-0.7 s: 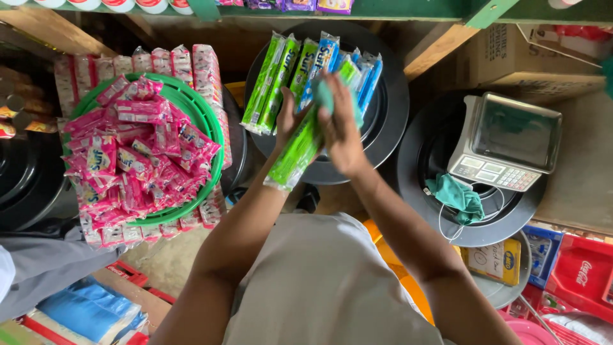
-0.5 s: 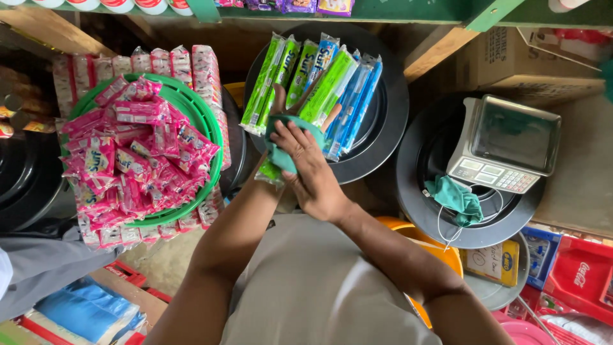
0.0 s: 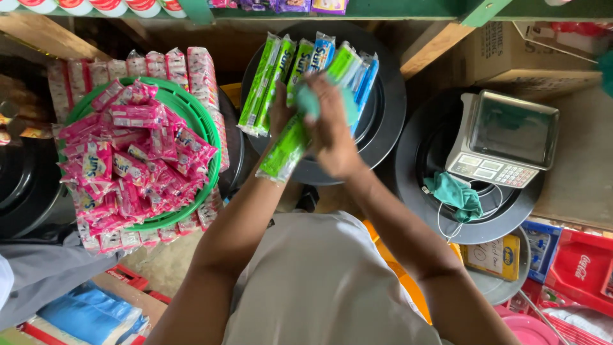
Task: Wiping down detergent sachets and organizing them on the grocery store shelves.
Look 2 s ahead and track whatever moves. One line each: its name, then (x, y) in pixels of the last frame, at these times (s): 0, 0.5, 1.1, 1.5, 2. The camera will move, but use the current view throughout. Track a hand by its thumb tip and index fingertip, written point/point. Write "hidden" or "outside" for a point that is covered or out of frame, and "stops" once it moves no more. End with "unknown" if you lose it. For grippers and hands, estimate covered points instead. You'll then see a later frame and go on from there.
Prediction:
long green detergent pack: (309, 113) (311, 108) (319, 104) (316, 106) (314, 131)
teal wiping cloth: (322, 101) (320, 87) (313, 100) (284, 152) (365, 83)
left hand: (274, 84)/(316, 76) (284, 78)/(327, 73) (302, 78)/(329, 80) (298, 79)/(330, 69) (301, 109)/(333, 94)
right hand: (308, 117)/(309, 80) (318, 104)/(315, 70) (313, 118)/(312, 84) (286, 176)/(270, 143) (358, 88)/(354, 70)

